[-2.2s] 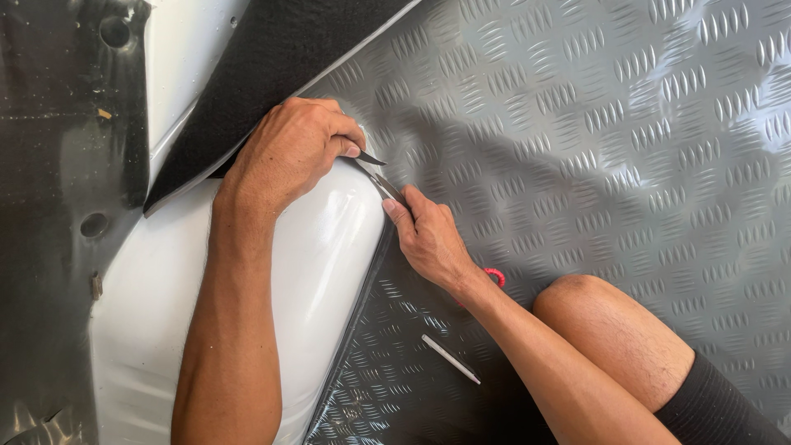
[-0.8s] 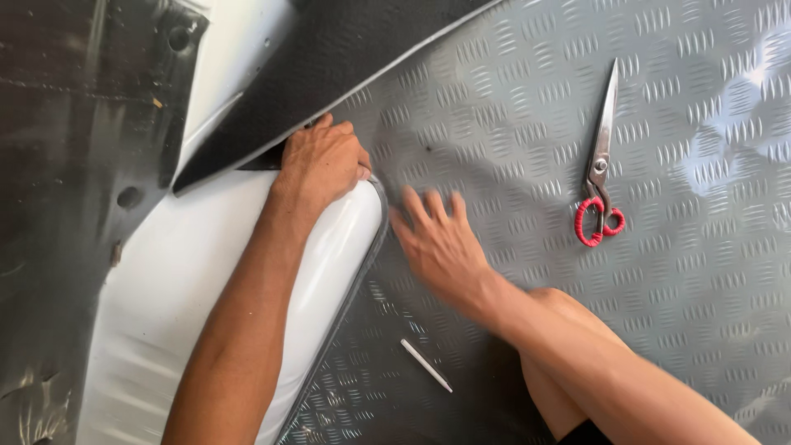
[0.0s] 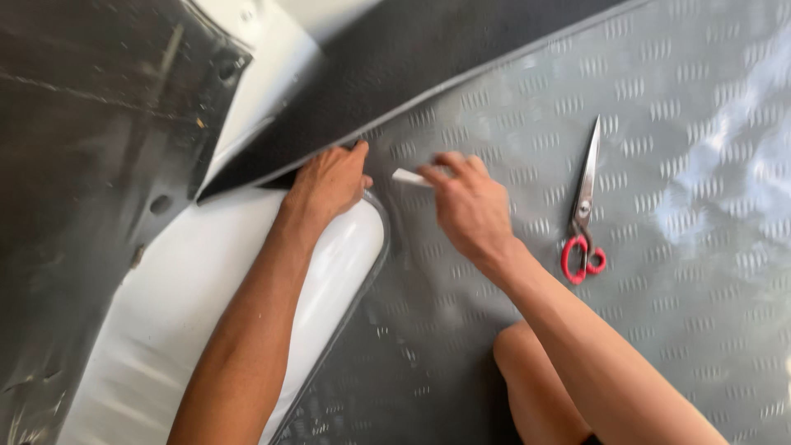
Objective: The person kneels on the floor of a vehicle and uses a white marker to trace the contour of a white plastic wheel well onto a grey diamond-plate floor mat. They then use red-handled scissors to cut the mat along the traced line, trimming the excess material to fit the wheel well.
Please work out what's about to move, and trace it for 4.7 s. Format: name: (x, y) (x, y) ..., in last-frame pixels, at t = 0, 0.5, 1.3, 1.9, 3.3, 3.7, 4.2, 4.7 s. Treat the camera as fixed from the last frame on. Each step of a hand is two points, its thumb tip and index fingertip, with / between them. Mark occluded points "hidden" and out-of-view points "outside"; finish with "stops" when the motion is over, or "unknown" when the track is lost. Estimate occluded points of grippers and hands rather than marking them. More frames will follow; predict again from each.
white marker: (414, 179) (392, 184) (363, 189) (400, 146) (388, 158) (381, 160) (380, 157) (361, 143)
grey diamond-plate floor mat: (538, 216) (511, 164) (526, 163) (528, 195) (524, 210) (521, 212) (518, 214) (516, 208)
left hand: (368, 178)/(359, 152) (322, 159)/(319, 160) (323, 148)/(333, 154) (327, 168)/(331, 159) (324, 172)/(328, 169) (331, 207)/(328, 194) (330, 201)/(314, 168) (314, 189)/(304, 160)
right hand: (438, 194)/(426, 178) (374, 164)/(347, 162) (380, 176)/(368, 184) (374, 159)/(376, 158) (363, 181)/(360, 176) (357, 181)/(354, 177) (356, 181)/(352, 174) (344, 166)/(338, 160)

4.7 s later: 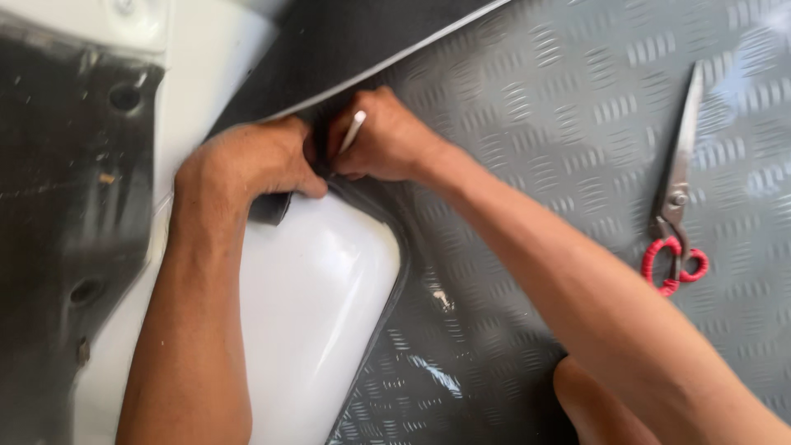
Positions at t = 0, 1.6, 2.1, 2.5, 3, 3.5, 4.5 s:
white marker: (351, 132) (324, 110) (325, 110) (326, 110) (327, 110) hidden hidden
grey diamond-plate floor mat: (569, 185) (549, 158) (539, 146) (544, 135) (562, 181) (576, 192) (570, 189)
left hand: (307, 194)/(292, 157) (236, 153)/(243, 165) unknown
right hand: (339, 159)/(330, 152) (315, 135)/(310, 117) (314, 122)/(308, 90) (326, 112)/(328, 79) (313, 132)/(299, 100) (297, 146)/(291, 127) (293, 143)/(293, 128)

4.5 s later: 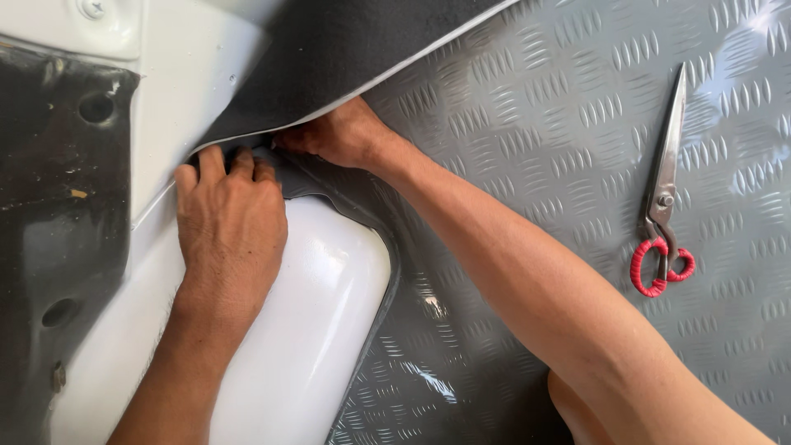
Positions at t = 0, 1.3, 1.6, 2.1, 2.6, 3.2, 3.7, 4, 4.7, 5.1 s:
red-handled scissors: (664, 200) (664, 200) (664, 200) (664, 200) (653, 184) (423, 234) (405, 231) (405, 233) (386, 217) (397, 227)
white marker: hidden hidden (321, 135) (425, 328) (414, 386) stops
grey diamond-plate floor mat: (562, 185) (559, 182) (570, 185) (563, 198) (567, 213) (581, 200) (593, 215) (603, 213) (584, 204) (568, 195)
left hand: (259, 191)/(256, 183) (255, 197)/(259, 171) (258, 193)/(265, 174) (307, 196)/(310, 201) (298, 279)/(302, 255) (269, 246)/(270, 202) outside outside (228, 208)/(230, 198) (296, 233)/(302, 236)
right hand: (280, 141)/(280, 126) (284, 147)/(279, 127) (327, 166)/(330, 158) (445, 363)/(462, 337) (627, 194)/(672, 137) (389, 248)/(405, 250) (368, 258)/(381, 245) (370, 269)/(381, 251) (385, 219)/(382, 249) (389, 232)/(397, 250)

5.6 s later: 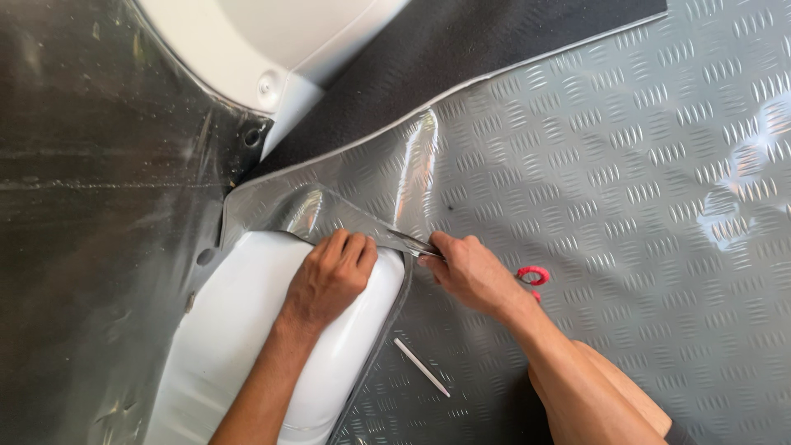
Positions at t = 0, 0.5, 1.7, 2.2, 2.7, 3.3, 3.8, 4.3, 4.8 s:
red-handled scissors: (430, 250) (406, 241) (404, 239) (403, 239) (403, 236) (393, 221) (391, 215) (379, 209) (375, 209)
grey diamond-plate floor mat: (550, 222) (550, 220) (549, 217) (551, 215) (549, 211) (557, 203) stops
left hand: (359, 249)/(364, 242) (386, 271)/(379, 266) (389, 246)/(401, 263) (389, 246)/(401, 259) (372, 238)/(388, 254) (381, 232)/(391, 253) (375, 230)/(387, 247) (358, 224)/(377, 242) (362, 230)/(385, 250)
right hand: (421, 259)/(436, 260) (408, 256)/(420, 252) (406, 254)/(422, 252) (406, 255)/(423, 254) (408, 252)/(424, 251) (397, 243)/(415, 237) (400, 239)/(413, 232) (387, 238)/(398, 223) (382, 240)/(396, 230)

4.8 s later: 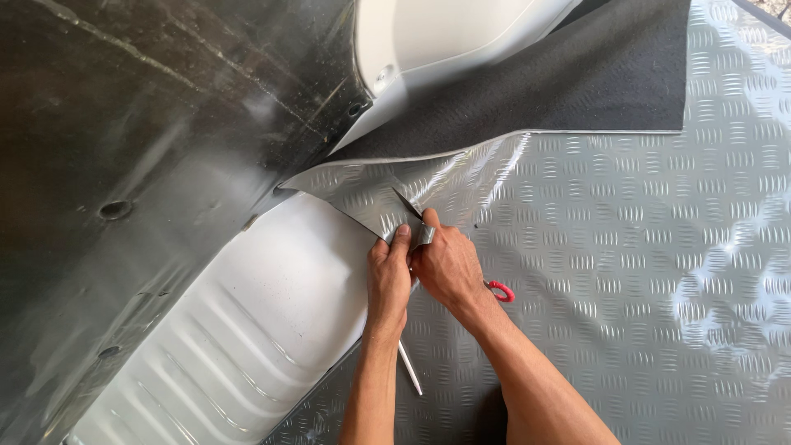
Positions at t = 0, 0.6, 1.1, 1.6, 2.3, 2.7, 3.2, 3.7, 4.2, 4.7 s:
red-handled scissors: (415, 213) (484, 291) (414, 216) (431, 222) (428, 218) (417, 215) (410, 213) stops
grey diamond-plate floor mat: (569, 247) (578, 244) (592, 249) (584, 250) (580, 250) (582, 248) (581, 244) (592, 246) (590, 249) (586, 248)
left hand: (401, 226)/(414, 249) (401, 237)/(409, 264) (387, 160)/(382, 143) (370, 122)/(344, 132) (404, 218)/(412, 233) (401, 225)/(411, 227) (409, 226)/(415, 255) (362, 139)/(357, 143) (374, 208)/(352, 195) (405, 232)/(363, 201)
right hand: (412, 240)/(427, 236) (402, 249)/(418, 219) (424, 252)/(429, 237) (435, 256)/(446, 241) (433, 239)/(444, 238) (414, 250)/(433, 242) (402, 248)/(422, 241) (426, 248)/(432, 235) (431, 241)/(433, 227) (414, 242)/(429, 234)

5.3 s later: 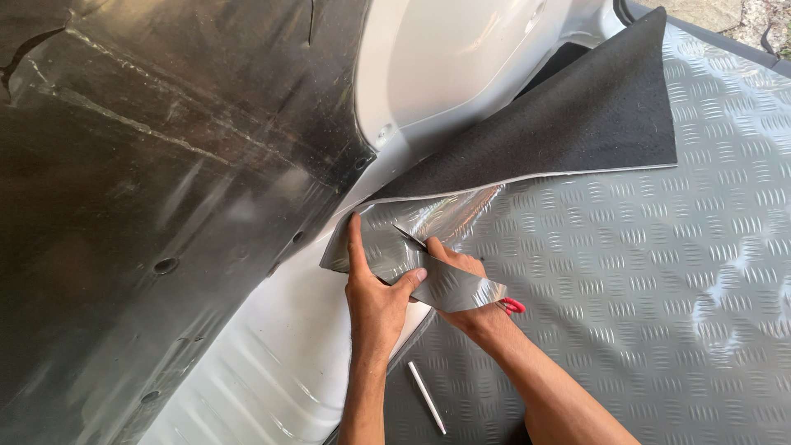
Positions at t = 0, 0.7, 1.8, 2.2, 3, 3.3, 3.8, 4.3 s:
red-handled scissors: (418, 241) (407, 247) (410, 242) (403, 238) (398, 238) (399, 238) (397, 238) (393, 251)
grey mat offcut: hidden hidden (428, 286) (429, 282) (436, 290) (435, 294) (435, 285) (438, 309)
left hand: (421, 273)/(355, 217) (414, 290)/(352, 226) (408, 268)/(347, 229) (364, 237)/(372, 251) (383, 250)/(386, 271) (371, 242)/(367, 239) (374, 242)/(380, 247) (379, 264)/(383, 271)
right hand: (415, 279)/(434, 262) (404, 292)/(425, 266) (411, 279)/(421, 251) (413, 274)/(425, 251) (402, 278)/(414, 263) (402, 279)/(413, 253) (408, 275)/(422, 255) (403, 287)/(417, 271)

